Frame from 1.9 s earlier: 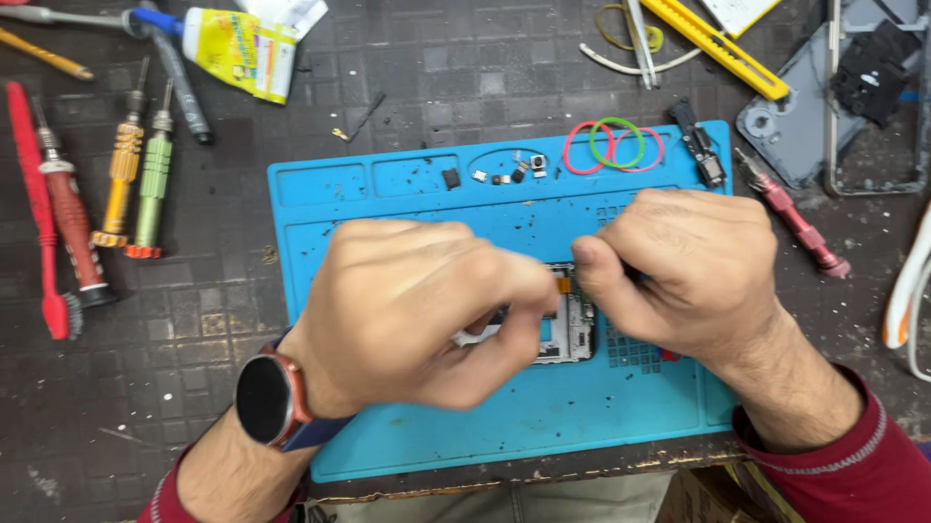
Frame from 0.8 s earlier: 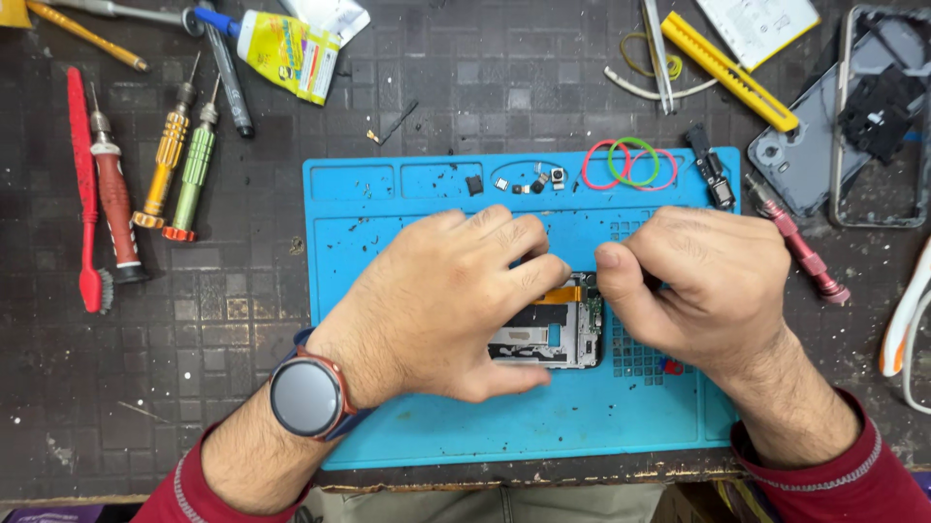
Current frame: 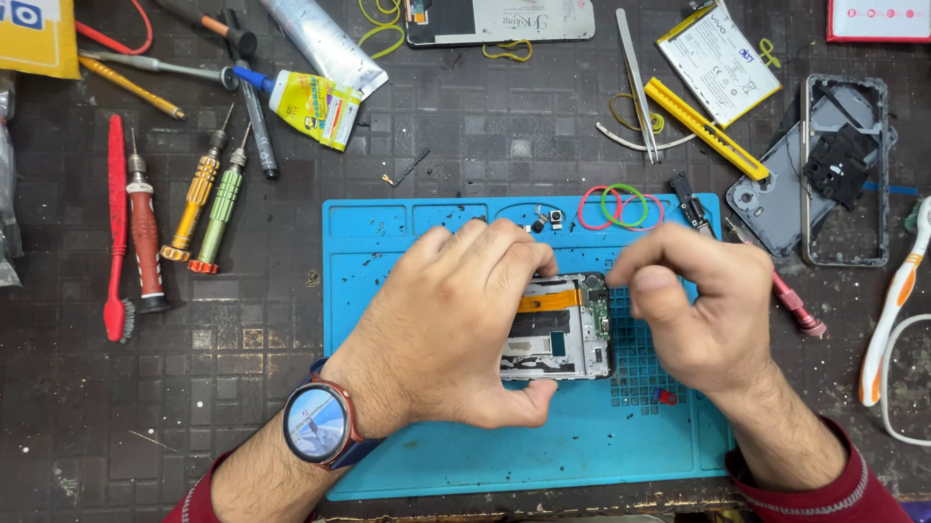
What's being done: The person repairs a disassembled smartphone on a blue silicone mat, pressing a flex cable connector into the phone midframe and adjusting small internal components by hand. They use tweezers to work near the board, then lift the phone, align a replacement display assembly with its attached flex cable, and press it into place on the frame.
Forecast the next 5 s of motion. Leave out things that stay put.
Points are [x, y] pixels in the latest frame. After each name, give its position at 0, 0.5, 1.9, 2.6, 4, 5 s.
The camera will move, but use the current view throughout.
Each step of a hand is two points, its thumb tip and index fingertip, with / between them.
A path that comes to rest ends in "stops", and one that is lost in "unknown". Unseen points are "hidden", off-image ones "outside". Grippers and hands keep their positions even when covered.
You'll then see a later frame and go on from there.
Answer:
smartphone midframe with orange flex cable: [535, 331] [543, 329] [554, 343] [562, 341] [546, 349] [545, 347]
left hand: [543, 388]/[536, 274] [556, 380]/[547, 265] [562, 397]/[558, 280] [562, 386]/[568, 281] [537, 401]/[554, 303] [533, 403]/[546, 307]
right hand: [630, 265]/[625, 267] [600, 287]/[608, 303] [824, 161]/[686, 243] [761, 180]/[659, 247] outside/[819, 211] [874, 151]/[869, 161]

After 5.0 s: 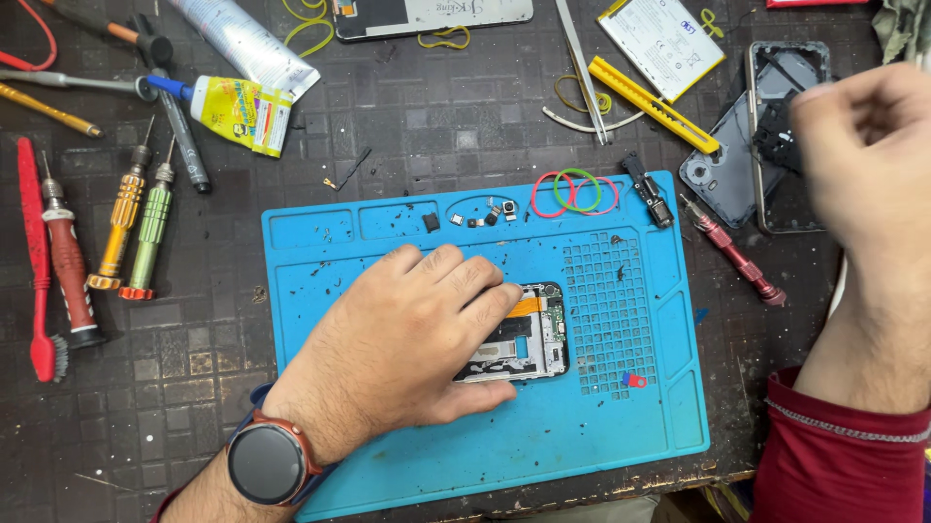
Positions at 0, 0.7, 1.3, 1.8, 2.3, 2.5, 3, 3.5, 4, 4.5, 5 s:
smartphone midframe with orange flex cable: [506, 337] [496, 333] [497, 329] [490, 329] stops
left hand: [499, 395]/[503, 296] [491, 392]/[499, 287] [492, 384]/[501, 282] [488, 382]/[497, 282] [489, 383]/[494, 283] [489, 383]/[494, 282] [491, 385]/[493, 284] [492, 383]/[496, 282] [493, 380]/[495, 279] [491, 382]/[494, 285] [522, 393]/[498, 263]
right hand: [819, 106]/[816, 117] [745, 146]/[756, 123] [749, 129]/[756, 139] [780, 105]/[785, 101] [731, 105]/[732, 89] [738, 101]/[738, 100] [806, 114]/[802, 119] [781, 170]/[789, 147] [761, 171]/[788, 142] [760, 157]/[781, 147] [727, 179]/[754, 162]

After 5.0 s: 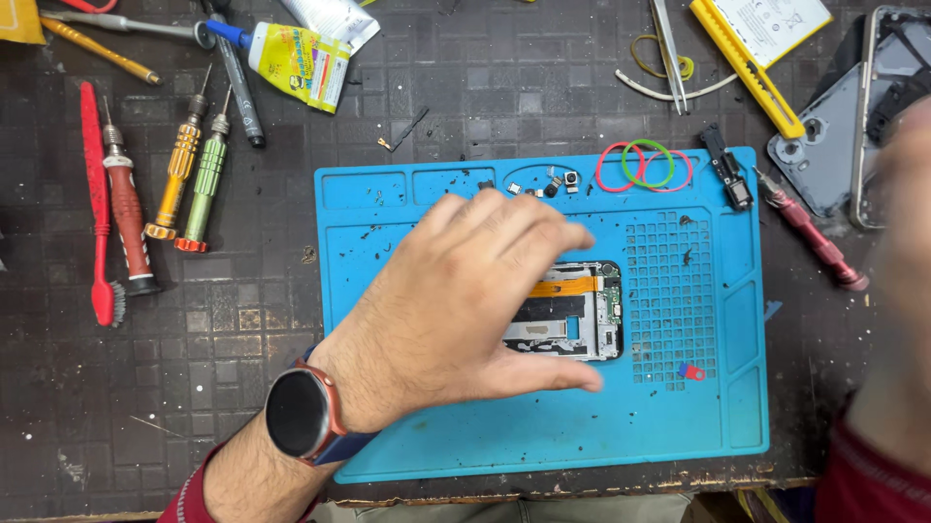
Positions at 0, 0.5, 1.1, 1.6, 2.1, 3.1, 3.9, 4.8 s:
thin black antenna cable: hidden hidden [607, 254] [606, 240] [602, 212] [596, 223] [627, 280] [468, 233]
left hand: [591, 386]/[574, 241] [585, 264]/[613, 228] [578, 273]/[584, 253] [558, 269]/[552, 258] [537, 245]/[533, 237] [560, 250]/[600, 183] [605, 298]/[609, 276] [585, 314]/[611, 299]
right hand: [845, 162]/[887, 141] [604, 288]/[617, 268] [637, 272]/[618, 216] [660, 227]/[652, 202] [628, 258]/[652, 182] [632, 253]/[640, 225] [640, 282]/[657, 253] [636, 273]/[647, 267]

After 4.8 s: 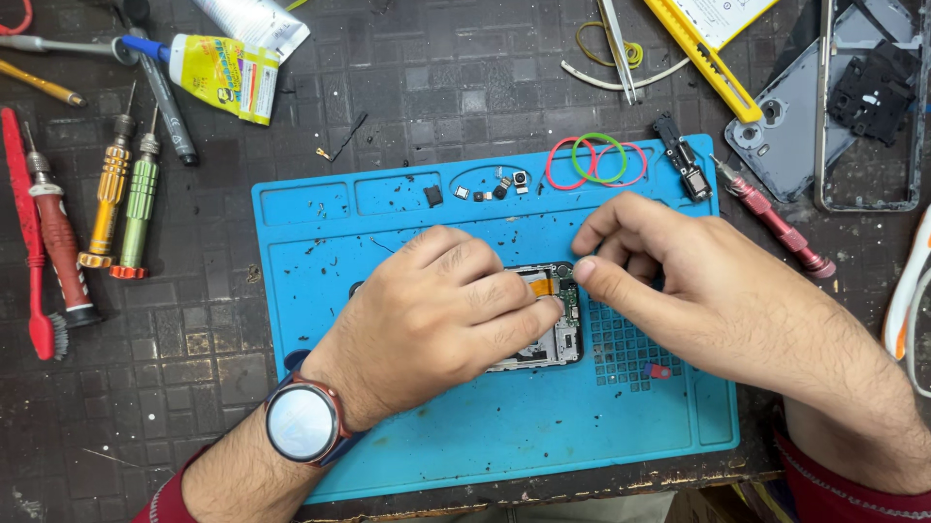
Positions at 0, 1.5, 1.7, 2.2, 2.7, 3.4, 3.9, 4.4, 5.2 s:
thin black antenna cable: [387, 248] hidden hidden hidden [552, 288] [563, 297] [571, 304] stops
left hand: [520, 324]/[545, 308] [518, 298]/[566, 289] [517, 299]/[541, 277] [511, 300]/[532, 276] [525, 296]/[531, 279] [536, 321]/[546, 308] [533, 317]/[553, 300] [537, 326]/[548, 311] [544, 326]/[553, 304]
right hand: [577, 276]/[593, 267] [564, 294]/[567, 310] [560, 287]/[570, 309] [565, 302]/[574, 320] [575, 298]/[579, 309] [581, 301]/[593, 274] [588, 318]/[595, 289] [581, 313]/[595, 287] [585, 308]/[601, 285]

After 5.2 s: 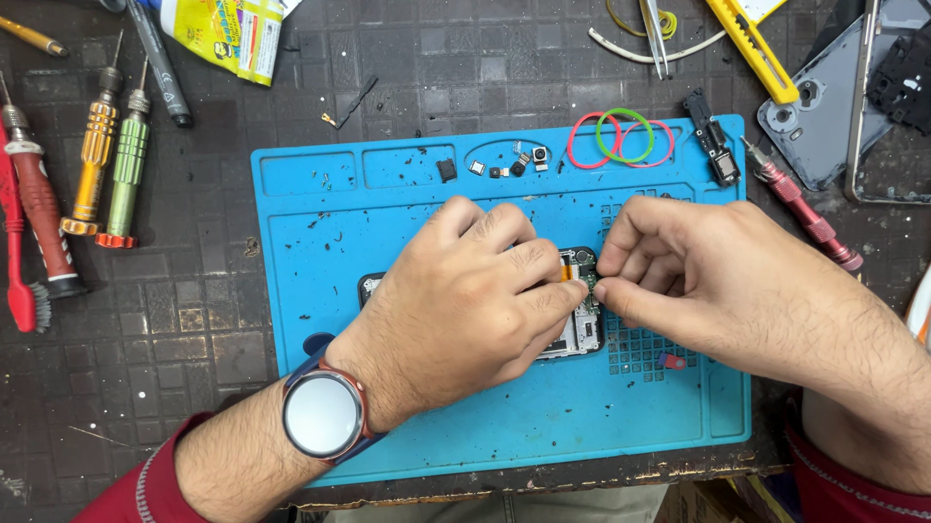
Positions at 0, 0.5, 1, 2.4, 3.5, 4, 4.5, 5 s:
thin black antenna cable: [591, 292] [573, 275] [586, 289] hidden hidden hidden hidden hidden
left hand: [561, 313]/[572, 290] [550, 288]/[551, 269] [574, 303]/[579, 273] [558, 305]/[584, 287] [576, 316]/[538, 301] [570, 312]/[570, 295] [578, 307]/[551, 303] [562, 314]/[555, 297]
right hand: [601, 296]/[618, 273] [585, 305]/[598, 265] [589, 301]/[617, 266] [629, 305]/[630, 276] [606, 314]/[608, 308] stops

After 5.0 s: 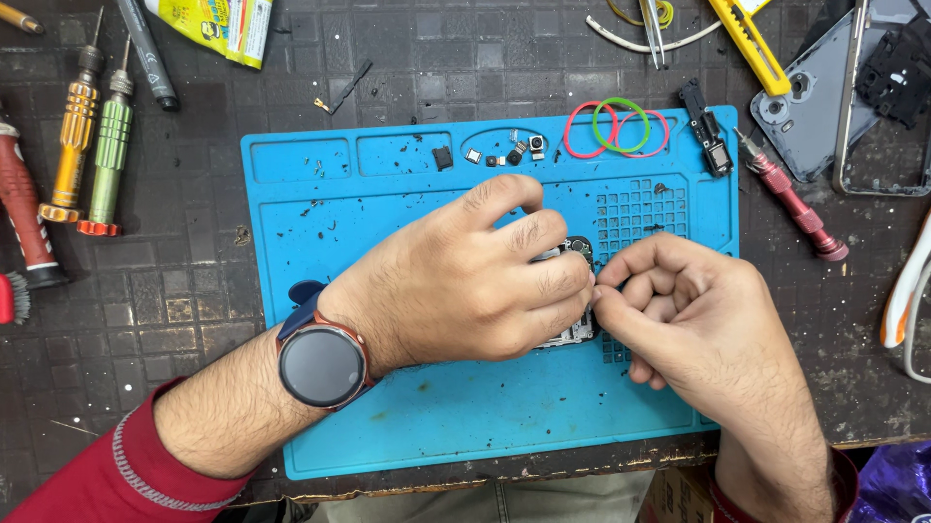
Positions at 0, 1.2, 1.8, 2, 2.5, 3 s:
thin black antenna cable: hidden hidden hidden hidden [591, 290] [569, 277]
left hand: [563, 299]/[556, 283] [563, 304]/[546, 292] [565, 304]/[536, 295] [557, 300]/[532, 297] [556, 282]/[549, 269] [551, 336]/[540, 249]
right hand: [600, 300]/[604, 294] [599, 298]/[604, 292] [596, 294]/[603, 294] [595, 293]/[602, 294] [605, 290]/[604, 292] [614, 259]/[603, 283]

